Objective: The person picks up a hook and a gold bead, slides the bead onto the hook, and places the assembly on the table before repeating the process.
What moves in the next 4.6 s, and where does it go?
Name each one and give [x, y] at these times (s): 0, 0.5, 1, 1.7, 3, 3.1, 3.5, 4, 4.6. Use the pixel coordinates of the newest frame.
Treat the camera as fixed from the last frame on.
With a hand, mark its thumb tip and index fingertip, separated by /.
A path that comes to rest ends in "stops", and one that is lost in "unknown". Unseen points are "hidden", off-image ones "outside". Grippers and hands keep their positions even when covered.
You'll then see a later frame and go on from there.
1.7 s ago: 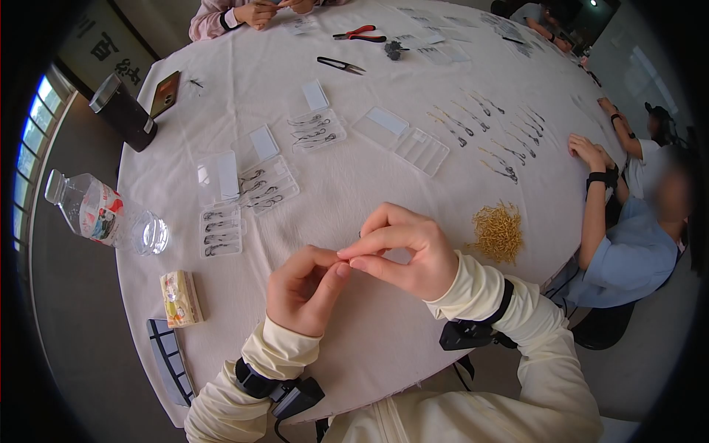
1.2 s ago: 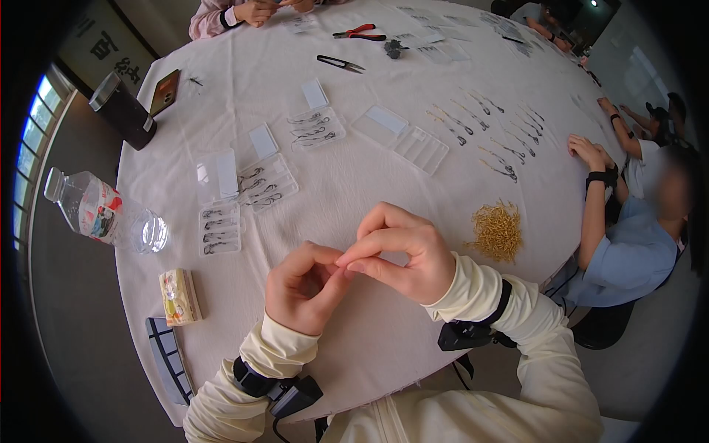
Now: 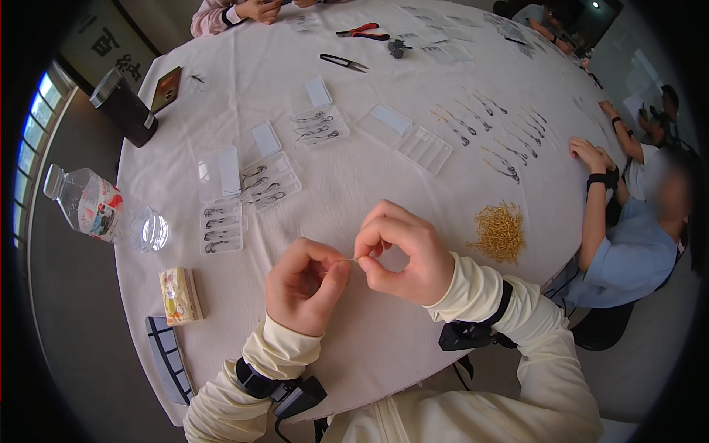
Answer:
dark fishing hook with line loop: hidden [336, 262] [346, 260] [347, 254] [346, 257] [346, 258] [347, 256] [358, 259] [339, 268]
small gold bead connector: [350, 260] [332, 251] [340, 256] hidden hidden hidden hidden hidden [333, 260]
left hand: [344, 266]/[338, 264] [326, 253]/[324, 251] [334, 261]/[332, 259] [330, 255]/[326, 261] [336, 261]/[332, 261] [335, 260]/[331, 262] [339, 263]/[337, 263] [345, 271]/[350, 266] [325, 254]/[328, 254]
right hand: [367, 260]/[369, 256] [356, 270]/[342, 281] [356, 254]/[346, 273] [363, 254]/[362, 250] [362, 258]/[365, 254] [360, 259]/[364, 257] [363, 260]/[367, 256] [372, 264]/[378, 256] [364, 262]/[348, 274]

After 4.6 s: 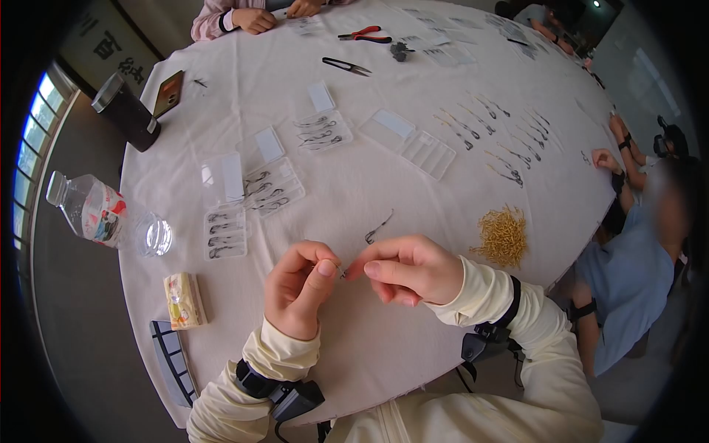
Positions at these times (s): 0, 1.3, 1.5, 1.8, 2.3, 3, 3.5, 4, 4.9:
dark fishing hook with line loop: [342, 275] [353, 272] [347, 270] [346, 271] [346, 278] [354, 267] [349, 270] [352, 268] [356, 264]
left hand: [328, 261]/[331, 261] [315, 254]/[321, 255] [310, 252]/[318, 253] [308, 251]/[316, 252] [310, 253]/[318, 256] [326, 260]/[330, 265] [340, 273]/[332, 274] [344, 274]/[340, 270] [348, 276]/[346, 272]
right hand: [367, 269]/[351, 281] [362, 284]/[357, 266] [360, 280]/[356, 258] [358, 282]/[354, 260] [358, 283]/[356, 272] [366, 266]/[367, 261] [360, 267]/[360, 263] [365, 269]/[366, 262] [374, 275]/[378, 266]

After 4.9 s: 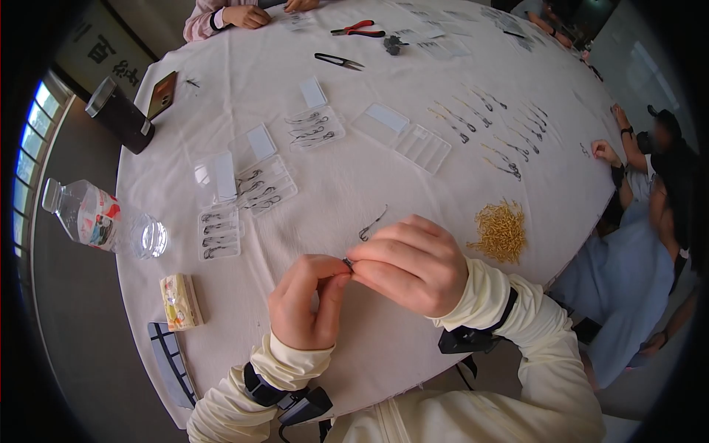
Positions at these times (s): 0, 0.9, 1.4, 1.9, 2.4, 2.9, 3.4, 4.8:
dark fishing hook with line loop: [348, 262] [349, 276] [353, 264] [369, 241] [360, 258] [363, 254] [362, 254] [383, 230]
left hand: [340, 275]/[338, 270] [337, 269]/[339, 269] [329, 266]/[334, 265] [333, 266]/[336, 252] [345, 274]/[352, 264] [323, 262]/[327, 258] [340, 271]/[347, 266] [333, 263]/[335, 261]
right hand: [366, 274]/[370, 264] [368, 259]/[355, 258] [364, 259]/[359, 268] [383, 241]/[381, 243] [369, 258]/[373, 254] [372, 254]/[379, 252] [372, 253]/[378, 251] [392, 228]/[399, 227]

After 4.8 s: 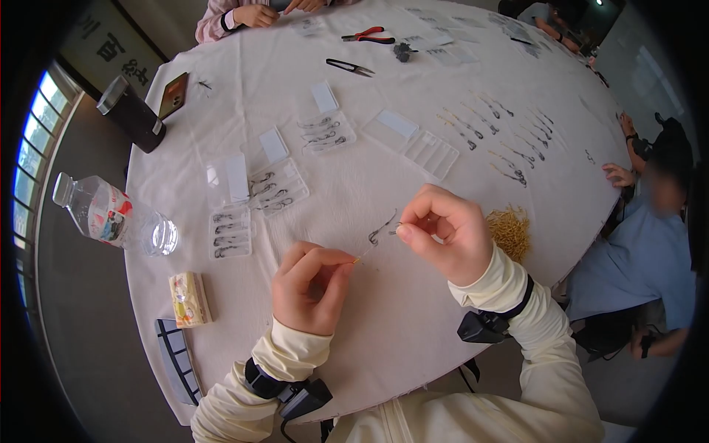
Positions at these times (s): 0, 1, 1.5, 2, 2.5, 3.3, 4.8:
dark fishing hook with line loop: [392, 233] [370, 276] [350, 262] hidden hidden hidden [369, 285]
dark fishing hook with line loop: [379, 230] [379, 230] [388, 240] [385, 240] [379, 249] [368, 266] [369, 284]
small gold bead connector: hidden [348, 259] [346, 257] [347, 258] [353, 259] [362, 268] hidden
left hand: [343, 263]/[345, 262] [340, 263]/[341, 261] [342, 262]/[341, 259] [341, 262]/[340, 259] [340, 268]/[339, 264] [349, 273]/[352, 269] [360, 283]/[358, 281]
right hand: [402, 231]/[408, 230] [399, 225]/[400, 215] [403, 238]/[411, 234] [400, 243]/[402, 241] [380, 268]/[387, 263] [376, 267]/[379, 257] [378, 258]/[381, 252]

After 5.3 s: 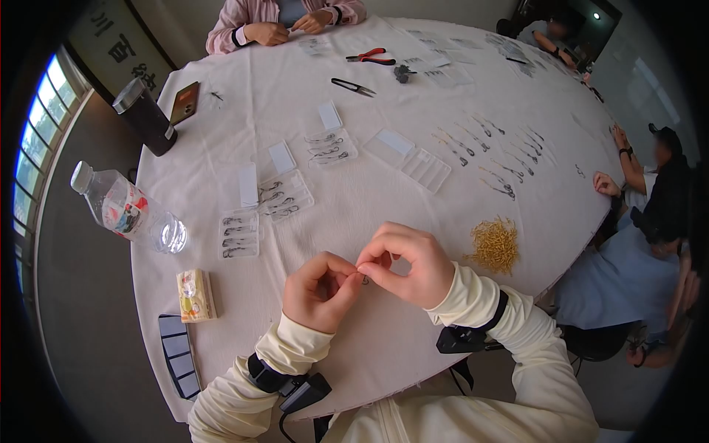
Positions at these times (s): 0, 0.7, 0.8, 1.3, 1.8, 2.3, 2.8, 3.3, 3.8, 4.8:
dark fishing hook with line loop: [366, 280] hidden hidden hidden hidden hidden [363, 279] [347, 269] [344, 264] [347, 262]
dark fishing hook with line loop: [366, 279] hidden hidden hidden hidden [361, 273] [362, 277] [350, 269] [346, 264] [349, 262]
small gold bead connector: hidden hidden hidden [357, 265] [356, 267] [354, 268] [353, 269] [343, 261] [339, 259] [336, 258]
left hand: [356, 277]/[353, 275] [352, 273]/[349, 270] [352, 275]/[349, 273] [349, 269]/[346, 267] [353, 274]/[350, 272] [352, 270]/[348, 268] [348, 266]/[349, 266] [335, 257]/[338, 257] [333, 256]/[335, 255] [330, 257]/[333, 254]
right hand: [366, 268]/[367, 263] [365, 267]/[368, 263] [365, 267]/[368, 262] [368, 264]/[369, 259] [369, 267]/[372, 262] [364, 265]/[370, 261] [374, 255]/[375, 256] [361, 269]/[362, 261] [356, 269]/[361, 260] [358, 260]/[352, 257]

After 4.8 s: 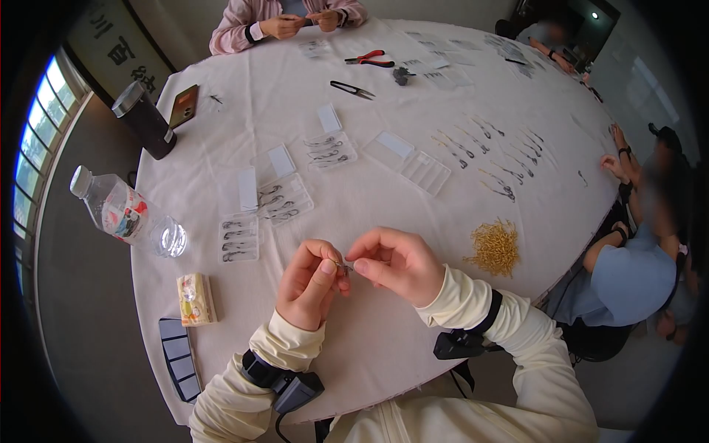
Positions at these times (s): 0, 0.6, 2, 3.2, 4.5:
right hand: [357, 264]/[352, 261] [356, 268]/[354, 270] [353, 282]/[346, 274] [354, 277]/[345, 274] [356, 265]/[340, 284]

